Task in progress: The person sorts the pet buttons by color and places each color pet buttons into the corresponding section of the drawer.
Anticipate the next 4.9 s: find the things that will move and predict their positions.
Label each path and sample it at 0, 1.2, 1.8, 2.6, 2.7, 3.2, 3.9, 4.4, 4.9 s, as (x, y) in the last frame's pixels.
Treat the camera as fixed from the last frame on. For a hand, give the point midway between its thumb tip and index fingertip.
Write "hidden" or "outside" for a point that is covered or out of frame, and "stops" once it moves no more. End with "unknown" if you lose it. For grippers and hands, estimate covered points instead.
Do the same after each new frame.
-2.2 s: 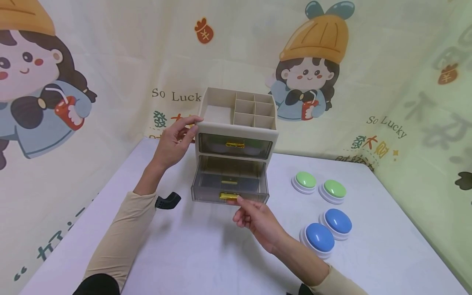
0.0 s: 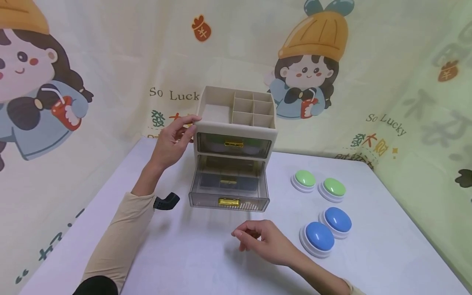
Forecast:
right hand: (234, 239) (265, 228) (270, 211) (281, 195) (282, 194) (288, 187) (294, 176) (295, 171) (295, 172)

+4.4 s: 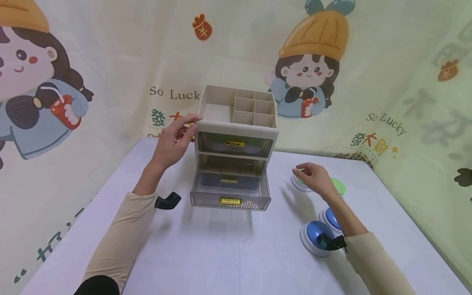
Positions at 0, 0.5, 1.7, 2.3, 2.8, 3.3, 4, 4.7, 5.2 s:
green pet button with white base: (301, 182) (301, 182) (301, 182) (303, 180) (304, 179) (313, 169) (311, 167) (306, 171) (301, 171)
right hand: (296, 171) (296, 171) (303, 176) (303, 180) (304, 179) (314, 171) (312, 168) (307, 171) (301, 173)

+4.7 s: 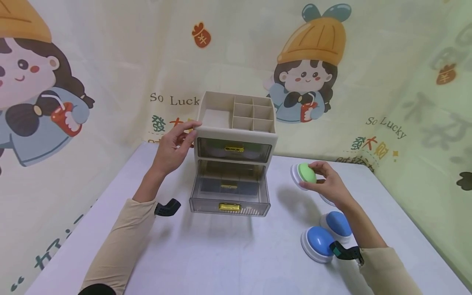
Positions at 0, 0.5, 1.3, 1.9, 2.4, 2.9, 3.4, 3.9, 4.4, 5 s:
green pet button with white base: (304, 175) (298, 176) (295, 176) (287, 174) (278, 172) (269, 171) (254, 175) (245, 179) (235, 180) (225, 181)
right hand: (307, 175) (300, 177) (299, 178) (290, 178) (282, 175) (272, 176) (257, 178) (245, 182) (235, 183) (225, 183)

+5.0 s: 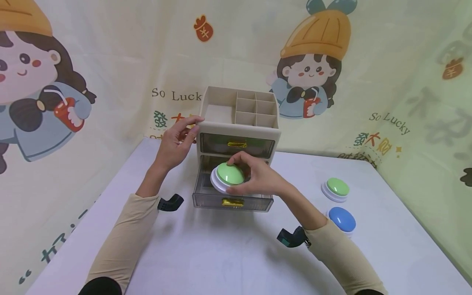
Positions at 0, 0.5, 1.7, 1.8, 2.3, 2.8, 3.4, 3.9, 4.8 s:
green pet button with white base: (228, 177) (222, 179) (217, 187) stops
right hand: (228, 179) (221, 180) (224, 169) (225, 169) (235, 172) (246, 174) (276, 168) (286, 163) (289, 168)

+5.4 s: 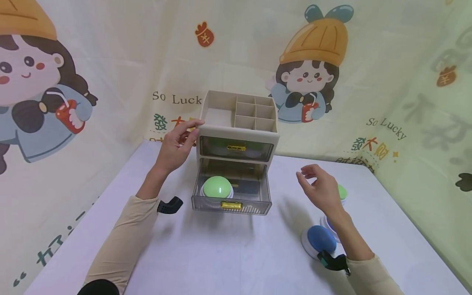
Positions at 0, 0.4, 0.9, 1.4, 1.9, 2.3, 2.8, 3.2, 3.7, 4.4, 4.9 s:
right hand: (301, 175) (303, 177) (311, 176) (318, 178) (322, 185) (326, 185) (331, 186) (332, 187) (334, 185) (333, 191) (333, 192)

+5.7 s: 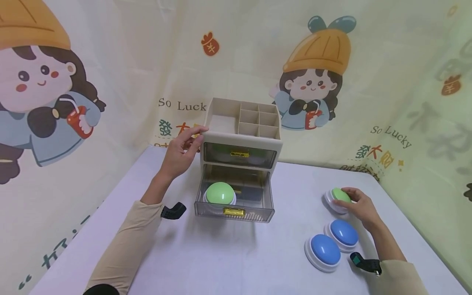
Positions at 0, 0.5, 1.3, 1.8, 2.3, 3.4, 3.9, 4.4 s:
green pet button with white base: (339, 199) (339, 196) (335, 196) (329, 193) (329, 191) (317, 189) (312, 187) (301, 186)
right hand: (340, 197) (340, 194) (337, 195) (332, 193) (331, 192) (320, 193) (313, 191) (303, 189)

